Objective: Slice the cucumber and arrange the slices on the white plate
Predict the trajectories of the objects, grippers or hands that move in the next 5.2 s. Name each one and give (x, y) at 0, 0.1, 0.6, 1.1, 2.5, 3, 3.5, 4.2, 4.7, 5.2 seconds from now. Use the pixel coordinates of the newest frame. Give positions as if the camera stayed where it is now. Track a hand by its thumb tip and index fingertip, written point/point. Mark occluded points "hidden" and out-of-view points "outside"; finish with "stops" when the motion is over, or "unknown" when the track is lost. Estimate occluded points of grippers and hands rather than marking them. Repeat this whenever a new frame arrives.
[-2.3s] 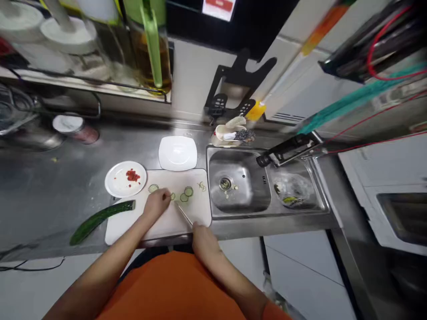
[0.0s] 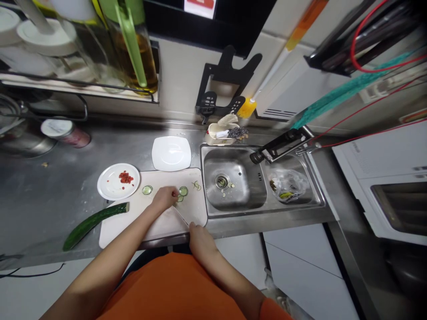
kitchen knife with black handle: (182, 218) (182, 218) (183, 217) (176, 209) (181, 216) (182, 216) (182, 216) (183, 218) (183, 216) (182, 213)
cucumber slice: (179, 197) (180, 197) (166, 194) (166, 194) (167, 195) (149, 189) stops
cucumber slice: (183, 191) (183, 191) (183, 191) (183, 191) (183, 191) (183, 191) (183, 191) (183, 190) (173, 192) (167, 193)
left hand: (175, 198)/(177, 197) (175, 198)/(177, 198) (161, 193)/(163, 194) (163, 198)/(164, 193) (161, 196)/(163, 198) (145, 190)/(145, 189) (145, 190)/(146, 190) (180, 193)/(180, 191) (170, 191)/(172, 191) (163, 196)/(164, 191)
right hand: (199, 233)/(192, 232) (199, 233)/(192, 231) (200, 234)/(192, 231) (188, 223)/(183, 220) (196, 232)/(189, 230) (198, 233)/(191, 230) (198, 233)/(191, 230) (198, 231)/(191, 230) (199, 230)/(192, 229) (198, 230)/(191, 225)

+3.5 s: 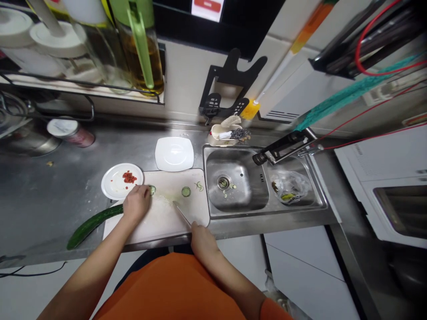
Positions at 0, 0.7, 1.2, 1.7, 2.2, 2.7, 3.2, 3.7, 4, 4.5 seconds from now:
kitchen knife with black handle: (185, 217) (186, 218) (186, 217) (185, 214) (179, 207) (178, 206) (182, 213) (184, 215) stops
cucumber slice: (186, 191) (186, 191) (176, 193) (169, 193) (170, 192) (170, 192) (170, 192) (164, 190) (152, 189) (152, 189)
left hand: (148, 190)/(149, 190) (183, 194)/(183, 192) (174, 192)/(175, 192) (166, 196)/(167, 191) (167, 195)/(167, 191) (168, 195)/(167, 192) (167, 195)/(168, 190) (160, 192)/(160, 194) (147, 190)/(147, 190) (165, 189)/(166, 186)
right hand: (201, 234)/(194, 231) (201, 231)/(194, 230) (202, 231)/(195, 230) (201, 231)/(194, 226) (192, 221)/(186, 218) (191, 220)/(185, 217) (196, 230)/(189, 227) (200, 233)/(193, 229) stops

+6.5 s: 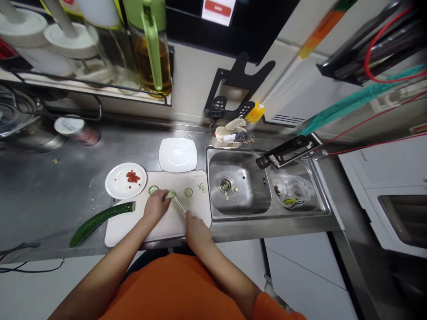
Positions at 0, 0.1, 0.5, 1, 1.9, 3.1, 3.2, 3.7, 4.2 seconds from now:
kitchen knife with black handle: (182, 209) (182, 209) (181, 208) (183, 209) (188, 217) (190, 219) (190, 219) (189, 216) (185, 208)
cucumber slice: (171, 194) (172, 194) (172, 193) (171, 194) (156, 189) stops
cucumber slice: (189, 191) (189, 191) (189, 191) (189, 191) (189, 191) (189, 192) (189, 192) (174, 194) (173, 194)
left hand: (169, 197)/(169, 192) (169, 197)/(169, 193) (169, 197)/(169, 192) (169, 197)/(169, 194) (153, 190)/(153, 189) (187, 193)/(187, 194) (186, 193)/(187, 193) (170, 192)/(171, 193) (171, 197)/(172, 192)
right hand: (193, 224)/(188, 217) (193, 222)/(187, 216) (192, 221)/(186, 217) (194, 226)/(188, 220) (203, 235)/(196, 229) (203, 232)/(196, 230) (203, 232)/(196, 230) (205, 234)/(198, 228) (198, 222)/(191, 218)

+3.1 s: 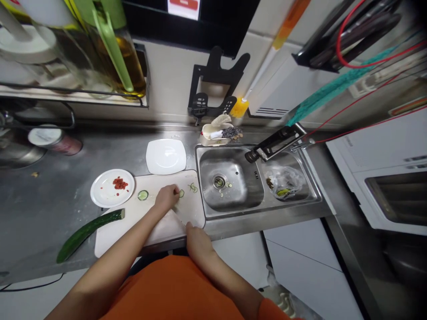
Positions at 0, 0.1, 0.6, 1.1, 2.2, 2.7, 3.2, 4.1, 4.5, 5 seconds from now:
kitchen knife with black handle: (181, 220) (181, 220) (180, 216) (172, 209) (171, 210) (177, 216) (177, 218) (190, 197) (192, 197) (193, 195)
cucumber slice: (181, 193) (181, 193) (165, 196) (164, 196) (164, 195) (165, 197) (144, 194) stops
left hand: (178, 194)/(178, 194) (176, 194)/(178, 194) (160, 195)/(162, 196) (162, 199)/(163, 194) (162, 198)/(162, 194) (160, 196)/(162, 196) (139, 194)/(142, 193) (136, 197)/(138, 194) (138, 199)/(141, 197) (143, 184)/(143, 182)
right hand: (195, 232)/(189, 231) (195, 231)/(189, 230) (198, 233)/(190, 228) (189, 222)/(183, 218) (190, 225)/(183, 221) (196, 232)/(189, 227) (196, 233)/(189, 228) (197, 222)/(195, 202) (196, 215)/(195, 201) (195, 211)/(194, 200)

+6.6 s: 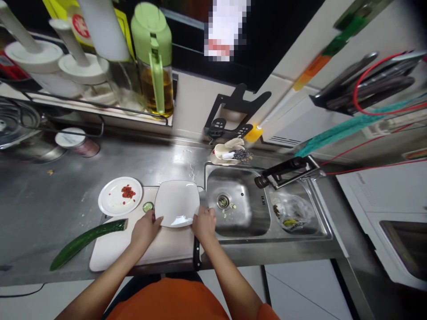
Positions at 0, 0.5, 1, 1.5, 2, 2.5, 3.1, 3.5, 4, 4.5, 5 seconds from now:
cucumber slice: (148, 207) (148, 207) (148, 206) (150, 206) (170, 207) (174, 205) (179, 191) (179, 190) (179, 190) (179, 189) (178, 187)
left hand: (160, 217)/(156, 221) (157, 216)/(153, 215) (144, 209)/(144, 205) (148, 210)/(147, 210) (168, 209)/(166, 208) (174, 204)/(173, 201) (176, 185)/(177, 185) (177, 183)/(177, 184) (177, 182)/(176, 183) (176, 183)/(177, 183) (154, 186)/(155, 183)
right hand: (197, 217)/(198, 212) (198, 216)/(198, 213) (197, 217)/(199, 212) (192, 214)/(193, 204) (174, 206)/(171, 205) (178, 205)/(175, 206) (183, 193)/(183, 192) (183, 191)/(182, 190) (182, 194)/(180, 192) (181, 199)/(178, 194) (184, 204)/(182, 200)

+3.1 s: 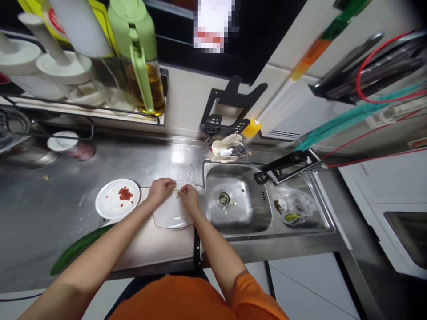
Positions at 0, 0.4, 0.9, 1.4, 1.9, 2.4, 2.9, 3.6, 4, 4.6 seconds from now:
cucumber slice: hidden hidden hidden hidden hidden (147, 208) (148, 207) (168, 209) (170, 208) (175, 194)
left hand: (174, 185)/(175, 185) (175, 182)/(175, 183) (174, 182)/(174, 183) (174, 183)/(175, 182) (151, 186)/(153, 184) (144, 210)/(144, 205) (143, 210)/(144, 209) (167, 207)/(166, 205) (172, 202)/(173, 208) (173, 196)/(171, 195)
right hand: (181, 192)/(181, 191) (182, 191)/(180, 190) (180, 193)/(179, 192) (179, 199)/(177, 194) (182, 204)/(180, 199) (179, 218)/(177, 216) (178, 220)/(176, 218) (172, 204)/(170, 204) (173, 206)/(172, 207) (181, 195)/(179, 195)

